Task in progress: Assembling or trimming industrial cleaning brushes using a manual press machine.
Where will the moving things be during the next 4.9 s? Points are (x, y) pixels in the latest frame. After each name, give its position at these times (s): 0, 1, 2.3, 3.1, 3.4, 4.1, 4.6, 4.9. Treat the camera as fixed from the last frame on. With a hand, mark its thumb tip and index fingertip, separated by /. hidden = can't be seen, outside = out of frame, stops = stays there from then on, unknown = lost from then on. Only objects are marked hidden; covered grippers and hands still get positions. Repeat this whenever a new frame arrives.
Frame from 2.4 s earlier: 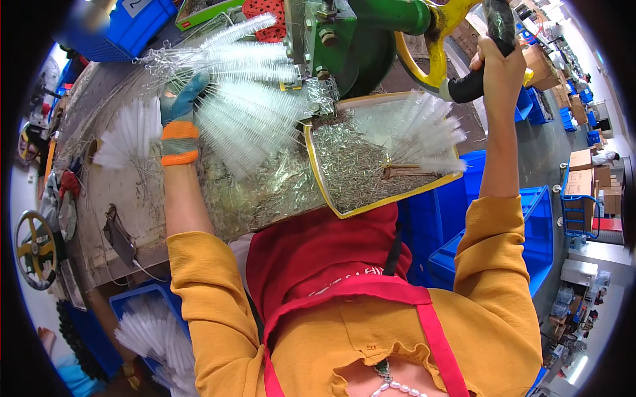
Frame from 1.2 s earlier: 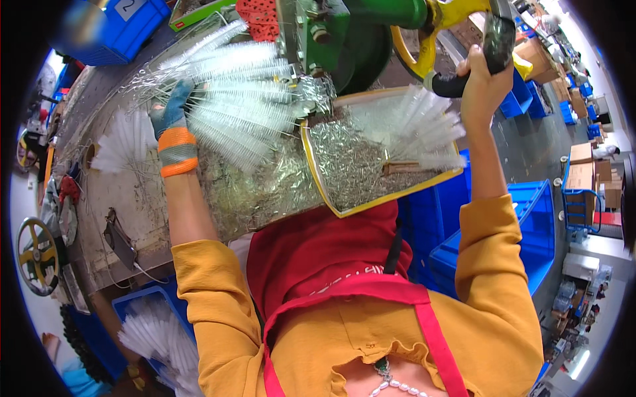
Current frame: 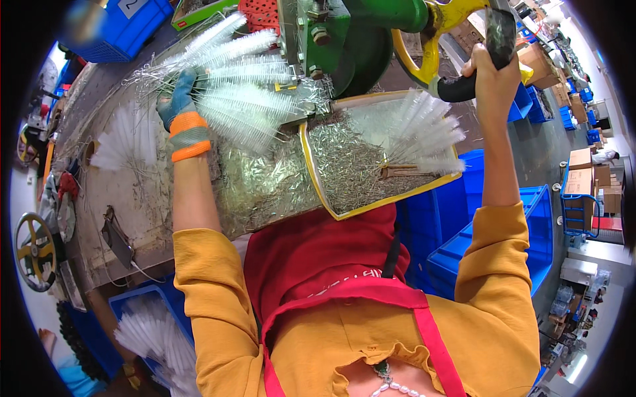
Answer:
large bunch of white wire-handled brushes: (229, 84) (229, 84) (226, 76) (226, 72) (228, 69) (225, 73) (228, 78) (235, 77)
right hand: (476, 51)/(481, 48) (473, 56)/(481, 56) (481, 22)/(483, 34) (480, 37)/(483, 41) (479, 9)/(485, 22) (478, 45)/(483, 47) (467, 56)/(478, 59) (465, 62)/(477, 64)

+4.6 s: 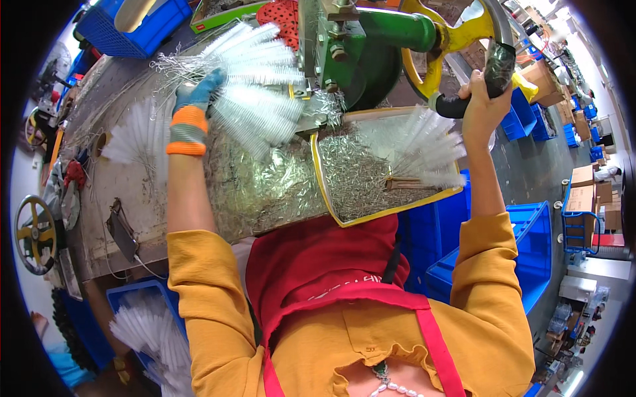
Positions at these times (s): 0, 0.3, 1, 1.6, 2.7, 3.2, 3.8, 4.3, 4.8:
large bunch of white wire-handled brushes: (244, 84) (251, 84) (244, 82) (246, 83) (253, 78) (251, 74) (252, 76) (248, 69) (248, 67)
left hand: (218, 72)/(211, 73) (221, 79)/(210, 80) (216, 81)/(204, 93) (225, 75)/(203, 77) (239, 76)/(216, 68) (234, 75)/(199, 77) (257, 75)/(220, 62) (254, 73)/(213, 69) (248, 70)/(205, 75)
right hand: (470, 75)/(481, 78) (469, 81)/(480, 82) (480, 36)/(485, 47) (475, 75)/(484, 73) (470, 77)/(481, 78) (486, 38)/(489, 49) (482, 64)/(487, 65) (484, 32)/(488, 44) (483, 57)/(485, 62)

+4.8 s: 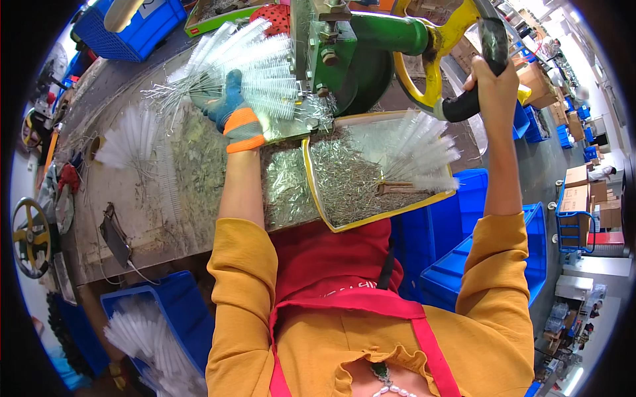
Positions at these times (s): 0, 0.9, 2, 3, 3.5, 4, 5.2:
large bunch of white wire-handled brushes: (240, 71) (239, 65) (235, 58) (235, 58) (223, 67) (175, 139) (157, 174)
left hand: (240, 74)/(198, 80) (232, 66)/(197, 76) (231, 56)/(197, 78) (215, 69)/(202, 79) (192, 95)/(177, 93) (111, 116)/(109, 107) (98, 166)/(96, 145)
right hand: (476, 60)/(477, 64) (475, 63)/(480, 65) (479, 50)/(479, 58) (468, 80)/(488, 77) (194, 77)/(166, 61) (76, 111)/(53, 117) (92, 92)/(90, 86)

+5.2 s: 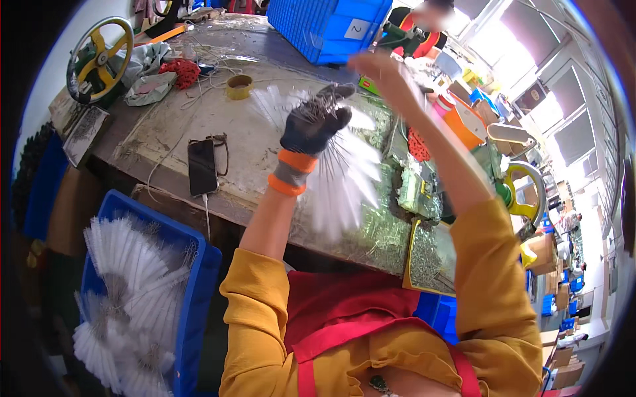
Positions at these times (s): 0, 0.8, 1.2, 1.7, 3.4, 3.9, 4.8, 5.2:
large bunch of white wire-handled brushes: (336, 164) (346, 176) (348, 190) (364, 179) (122, 357) (129, 345) stops
small bunch of white wire-handled brushes: (276, 109) (276, 109) (276, 109) (276, 109) (276, 109) (276, 109) (301, 98) (356, 139)
left hand: (349, 118)/(349, 103) (381, 142)/(380, 128) (372, 144)/(367, 129) (409, 132)/(408, 126) (98, 379)/(107, 381) (259, 162)/(228, 144) (301, 172)/(300, 163) (296, 169)/(293, 161)
right hand: (362, 67)/(357, 59) (404, 136)/(413, 105) (358, 131)/(349, 105) (398, 122)/(390, 92) (347, 248)/(339, 243) (345, 175)/(340, 175) (307, 125)/(322, 103) (340, 156)/(342, 150)

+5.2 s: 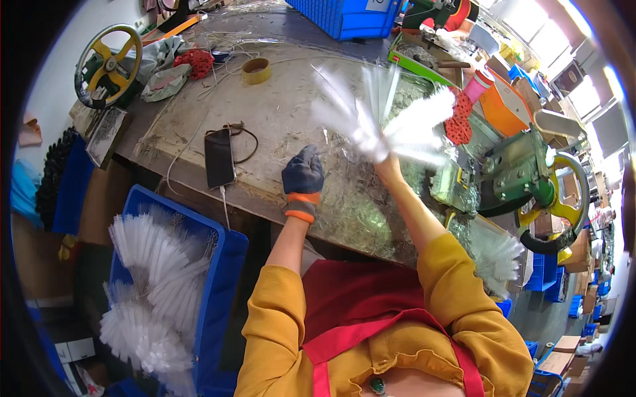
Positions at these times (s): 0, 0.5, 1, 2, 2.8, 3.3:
small bunch of white wire-handled brushes: (383, 121) (400, 99) (416, 133) (389, 189) (416, 185) (427, 178)
left hand: (317, 156)/(314, 146) (316, 154)/(314, 149) (358, 180)/(369, 152) (373, 161)/(375, 141) (387, 150)/(387, 135) (398, 155)/(395, 147)
right hand: (366, 139)/(369, 132) (374, 147)/(371, 147) (379, 192)/(376, 202) (395, 125)/(407, 109) (468, 211)/(474, 197) (417, 187)/(441, 156)

